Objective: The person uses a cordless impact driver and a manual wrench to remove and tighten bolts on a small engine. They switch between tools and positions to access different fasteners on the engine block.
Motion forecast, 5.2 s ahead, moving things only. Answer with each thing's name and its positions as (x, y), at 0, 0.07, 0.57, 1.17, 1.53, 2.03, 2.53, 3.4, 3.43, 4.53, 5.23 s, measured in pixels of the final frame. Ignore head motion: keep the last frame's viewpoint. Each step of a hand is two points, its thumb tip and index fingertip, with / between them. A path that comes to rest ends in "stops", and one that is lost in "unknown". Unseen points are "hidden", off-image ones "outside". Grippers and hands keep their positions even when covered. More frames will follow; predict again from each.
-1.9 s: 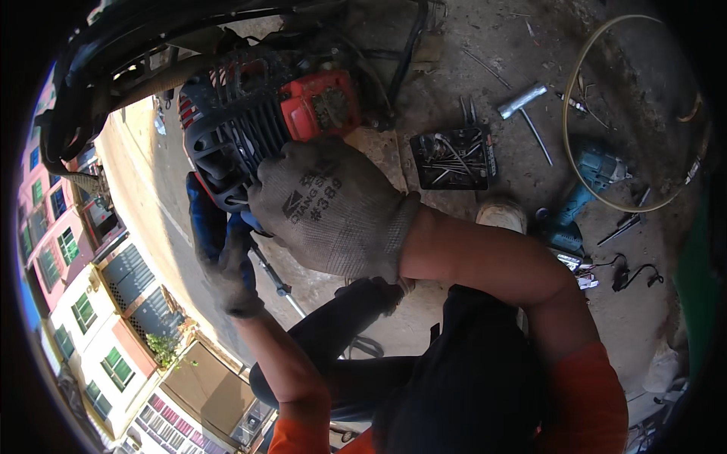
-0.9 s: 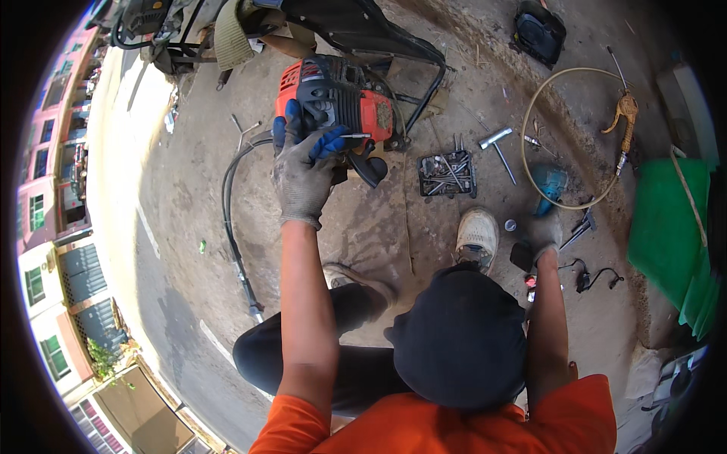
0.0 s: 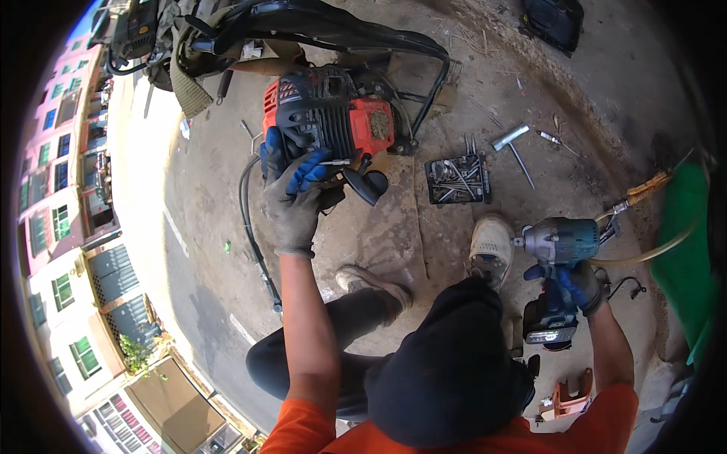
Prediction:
teal cordless impact driver: (561, 252) (557, 254) (445, 178) (432, 171) (430, 183) (402, 178) (411, 171) (434, 138) (432, 132) (398, 111) (400, 116)
red and black engine on backpack frame: (329, 119) (328, 119) (327, 120) (323, 121) (317, 124) (319, 125) (319, 124) (321, 126) (322, 124) (311, 123) (311, 121)
brass air blow gun with yellowish hose: (647, 187) (648, 187) (600, 205) (591, 217) stops
long thin steel driver bit: (335, 162) (335, 163) (342, 165) (341, 160) (338, 168) (316, 169) (320, 166) (334, 121) (331, 115) (304, 116) (307, 118)
left hand: (318, 174)/(318, 156) (316, 176)/(319, 153) (323, 179)/(323, 159) (325, 173)/(319, 151) (324, 175)/(321, 153) (329, 173)/(272, 134) (327, 173)/(273, 136) (314, 165)/(266, 135) (312, 162)/(266, 132) (309, 155)/(259, 120) (308, 145)/(264, 114)
right hand: (572, 253)/(547, 247) (554, 271)/(542, 240) (437, 219)/(431, 172) (430, 209)/(420, 163) (439, 194)/(422, 157) (416, 212)/(405, 161) (409, 212)/(409, 158) (423, 183)/(414, 146) (420, 174)/(411, 140) (389, 168)/(381, 125) (403, 166)/(389, 115)

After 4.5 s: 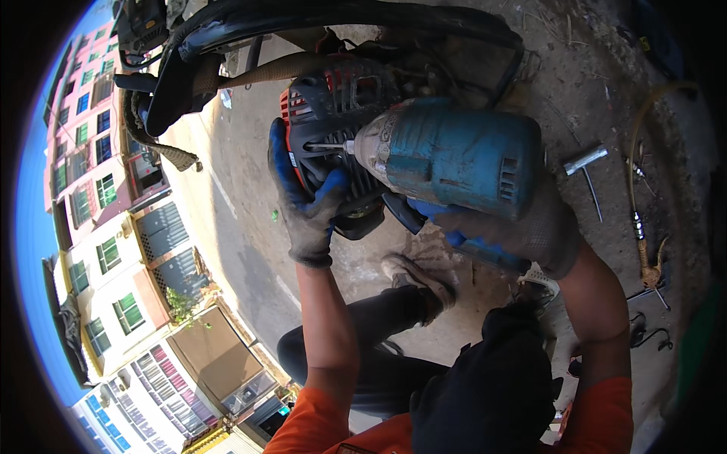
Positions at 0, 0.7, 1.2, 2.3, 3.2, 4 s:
teal cordless impact driver: (457, 165) (460, 172) (509, 144) (459, 101) (500, 134) (435, 150)
red and black engine on backpack frame: (346, 131) (344, 132) (352, 130) (350, 138) (345, 136) (329, 136)
long thin steel driver bit: (327, 145) (331, 148) (346, 120) (333, 80) (356, 80) (323, 95)
left hand: (343, 175)/(282, 127) (341, 167)/(286, 123) (340, 155)/(285, 113) (337, 135)/(289, 88) (326, 140)/(281, 91) (322, 141)/(279, 96)
right hand: (437, 228)/(434, 151) (456, 222)/(445, 142) (488, 210)/(483, 147) (447, 156)/(433, 92) (511, 164)/(490, 116) (442, 181)/(431, 127)

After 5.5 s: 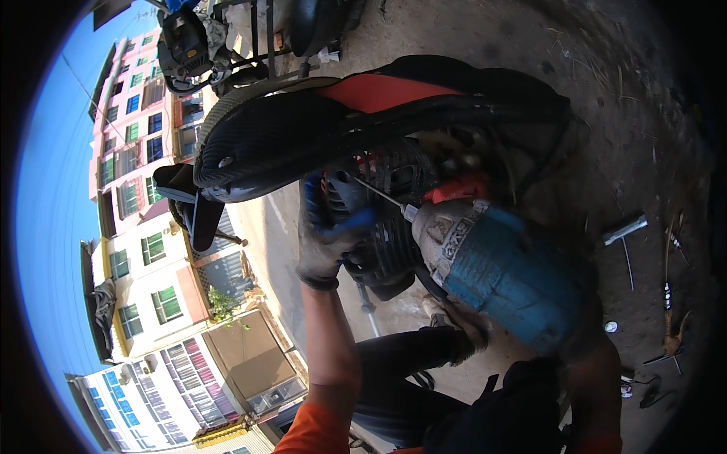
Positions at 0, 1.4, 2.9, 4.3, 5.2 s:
teal cordless impact driver: (500, 270) (497, 215) (476, 211) (626, 352) (634, 336)
red and black engine on backpack frame: (386, 207) hidden (367, 209) (411, 203) (411, 203)
long thin steel driver bit: (379, 193) (424, 154) hidden (583, 321) (531, 279)
right hand: (486, 310)/(493, 235) (478, 261)/(487, 211) (467, 251)/(484, 176) (605, 367)/(613, 334) (629, 350)/(632, 345)

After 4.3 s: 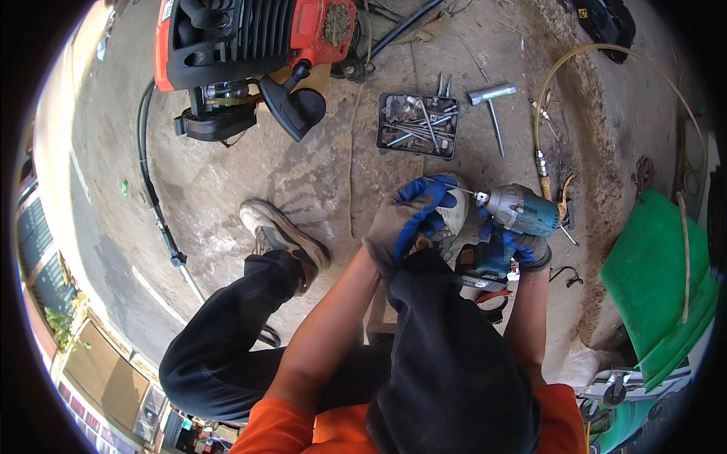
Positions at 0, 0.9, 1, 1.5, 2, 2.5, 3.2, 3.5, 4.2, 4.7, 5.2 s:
teal cordless impact driver: (513, 221) (510, 209) (523, 207) stops
black tray of bits and sockets: (417, 125) (417, 125) (417, 125) (450, 133) (457, 133) (448, 129) (447, 130) (447, 131) (445, 125) (447, 125) (448, 130)
long thin steel driver bit: (459, 188) (376, 161) (385, 158) hidden hidden hidden hidden hidden hidden hidden hidden
left hand: (436, 202)/(445, 190) (351, 151)/(360, 148) (356, 151)/(363, 147) (400, 129)/(405, 121) (427, 132)/(416, 105) (446, 136)/(426, 98) (436, 138)/(424, 96) (441, 139)/(422, 98) (443, 135)/(426, 97) (445, 137)/(427, 97) (431, 143)/(416, 108)
right hand: (502, 232)/(493, 203) (519, 216)/(517, 214) (512, 193)/(511, 180) (472, 163)/(486, 144) (485, 158)/(505, 129) (468, 160)/(478, 136) (460, 161)/(478, 139) (470, 161)/(483, 141) (460, 147)/(467, 123) stops

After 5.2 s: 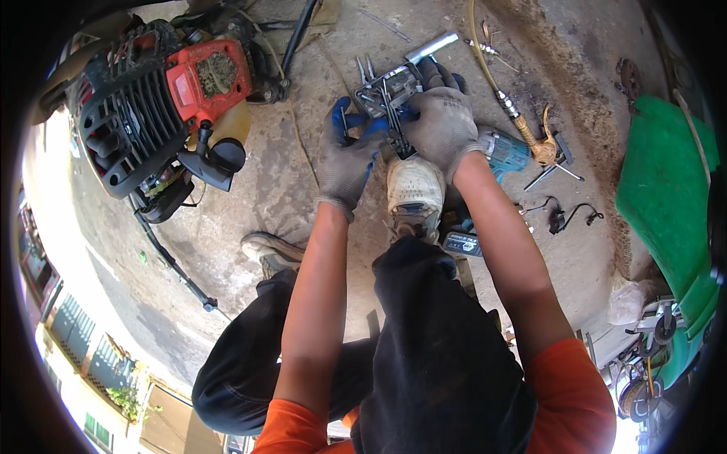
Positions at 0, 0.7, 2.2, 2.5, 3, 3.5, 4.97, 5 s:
steel driver bit: hidden (429, 85) (454, 125) (434, 142) (490, 156) (449, 131) (456, 143) (457, 143)
long thin steel driver bit: hidden hidden (404, 171) (414, 167) (463, 160) (441, 126) (437, 147) (438, 147)
left hand: (377, 128)/(351, 99) (345, 149)/(349, 134) (399, 175)/(411, 160) (413, 179)/(419, 161) (406, 116)/(413, 108) (415, 134)/(423, 122) (397, 125)/(388, 115) (397, 130)/(388, 118)
right hand: (409, 115)/(412, 95) (428, 114)/(425, 101) (465, 163)/(460, 152) (437, 189)/(427, 178) (471, 184)/(461, 172) (449, 160)/(447, 146) (461, 172)/(457, 162) (461, 171)/(456, 161)

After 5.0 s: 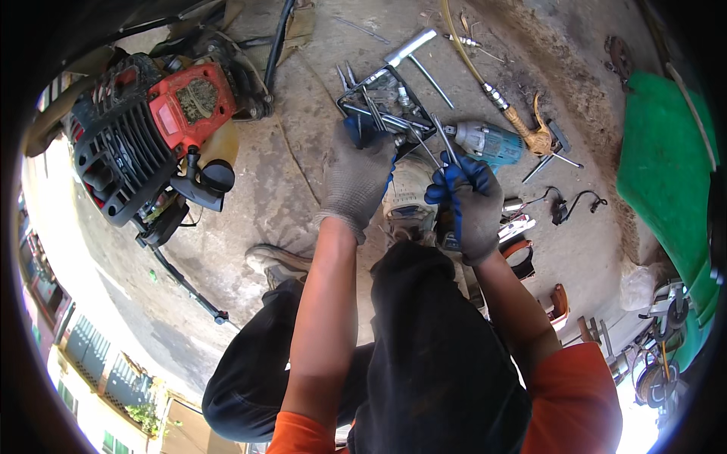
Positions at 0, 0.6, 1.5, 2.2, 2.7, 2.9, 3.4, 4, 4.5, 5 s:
steel driver bit: (445, 142) (424, 138) (352, 176) hidden hidden hidden hidden hidden (318, 144) (300, 172)
long thin steel driver bit: (426, 148) (402, 144) hidden hidden hidden hidden hidden hidden (353, 177) (355, 202)
left hand: (383, 134)/(373, 123) (396, 145)/(394, 123) (348, 170)/(362, 150) (359, 159)/(369, 142) (365, 163)/(369, 140) (370, 161)/(371, 136) (385, 175)/(377, 140) (379, 160)/(383, 133) (305, 151)/(320, 118) (279, 184)/(278, 152)
right hand: (451, 170)/(446, 160) (428, 168)/(423, 158) (377, 126)/(391, 118) (380, 129)/(388, 115) (398, 139)/(395, 117) (403, 141)/(395, 118) (407, 158)/(402, 127) (402, 126)/(409, 112) (377, 196)/(376, 189) (378, 220)/(373, 199)

